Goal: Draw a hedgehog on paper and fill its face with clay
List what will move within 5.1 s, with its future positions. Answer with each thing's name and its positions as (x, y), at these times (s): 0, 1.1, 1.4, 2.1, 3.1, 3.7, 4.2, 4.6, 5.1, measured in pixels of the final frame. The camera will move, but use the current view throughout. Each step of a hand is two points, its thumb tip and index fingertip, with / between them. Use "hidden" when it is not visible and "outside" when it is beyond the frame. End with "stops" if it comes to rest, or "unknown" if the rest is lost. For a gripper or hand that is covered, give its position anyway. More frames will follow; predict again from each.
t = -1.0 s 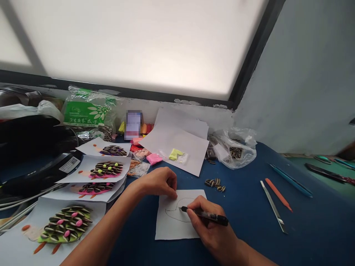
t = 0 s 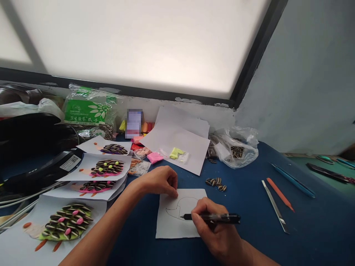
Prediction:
black pen: (211, 218) (210, 209) (208, 213) (202, 209) (201, 209) (204, 204) (205, 202) (204, 203) (219, 193)
right hand: (193, 213)/(195, 224) (192, 204)/(193, 211) (191, 208)/(195, 220) (186, 204)/(190, 216) (186, 206)/(190, 216) (189, 200)/(192, 212) (199, 189)/(190, 185) (201, 191)/(192, 188) (206, 188)/(196, 188)

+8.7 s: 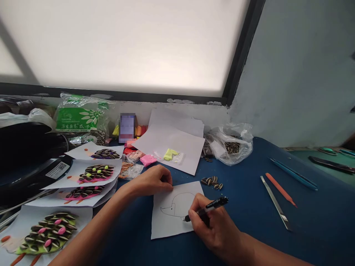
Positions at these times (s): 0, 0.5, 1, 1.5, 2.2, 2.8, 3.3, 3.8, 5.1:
black pen: (206, 209) (205, 209) (205, 208) (206, 208) (206, 207) (212, 205) stops
left hand: (171, 188)/(170, 189) (171, 189)/(170, 190) (171, 189)/(169, 189) (171, 189)/(169, 189) (171, 189)/(169, 190) (171, 189)/(170, 189) (171, 189)/(170, 190) (171, 191)/(170, 188) (167, 213)/(171, 193)
right hand: (190, 210)/(195, 221) (189, 210)/(194, 222) (189, 209)/(193, 221) (190, 210)/(194, 221) (191, 209)/(194, 220) (196, 206)/(198, 216) (199, 206)/(203, 218) stops

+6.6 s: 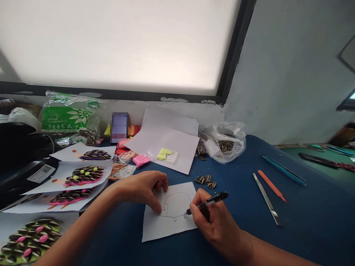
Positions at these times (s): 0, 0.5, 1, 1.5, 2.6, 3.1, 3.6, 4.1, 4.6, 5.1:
black pen: (207, 203) (210, 200) (207, 202) (210, 198) (216, 204) (208, 197) (205, 186) (206, 187) (204, 191) (202, 191)
left hand: (159, 213)/(165, 193) (160, 204)/(163, 193) (161, 204)/(163, 194) (164, 193)/(164, 187) (165, 188)/(165, 187) (163, 192)/(165, 189) (164, 190)/(164, 189) (163, 188)/(163, 184) (182, 225)/(184, 200) (183, 224)/(183, 200)
right hand: (191, 203)/(194, 214) (194, 199)/(196, 210) (192, 204)/(195, 213) (195, 198)/(200, 211) (201, 195)/(191, 191) (196, 185)/(186, 176) (192, 187)/(199, 203) (198, 185)/(196, 199) (194, 191)/(195, 205) (192, 192)/(192, 204)

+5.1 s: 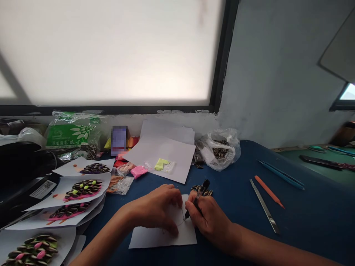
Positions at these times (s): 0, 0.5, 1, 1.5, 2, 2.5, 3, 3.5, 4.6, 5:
black pen: (197, 199) (198, 199) (200, 190) (199, 191) (196, 200) (201, 205) (220, 218) stops
left hand: (178, 235)/(179, 210) (177, 236)/(179, 210) (155, 200)/(155, 195) (153, 198)/(154, 199) (154, 201)/(158, 201) (161, 182)/(162, 185) (158, 180)/(163, 180) (154, 176)/(158, 170) (132, 168)/(134, 168) (118, 154)/(121, 151)
right hand: (185, 201)/(186, 214) (187, 199)/(189, 214) (191, 187)/(197, 207) (189, 184)/(197, 202) (190, 207)/(206, 213) (199, 210)/(213, 223) (196, 190)/(191, 188) (192, 197)/(195, 198) (184, 194)/(187, 199) (184, 197)/(186, 201)

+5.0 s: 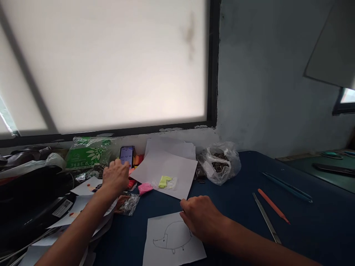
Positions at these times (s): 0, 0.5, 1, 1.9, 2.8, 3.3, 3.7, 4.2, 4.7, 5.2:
small clear packet of peach clay: hidden (159, 184) (163, 189) (169, 189) (165, 194) (162, 192) (163, 193) stops
left hand: (124, 172)/(127, 170) (164, 190)/(161, 186) (164, 184)/(166, 186) (165, 184)/(164, 179) (169, 191)/(167, 194) (166, 189)/(168, 190) (166, 190)/(167, 189) (167, 189)/(166, 196) (168, 191)/(165, 192) (170, 190)/(168, 195)
right hand: (184, 213)/(187, 217) (199, 210)/(195, 210) (178, 193)/(177, 189) (173, 184)/(177, 190) (170, 189)/(174, 193) (168, 189)/(170, 195) (169, 194)/(170, 198) (169, 193)/(170, 198) (168, 198)/(169, 195) (171, 196)/(170, 195)

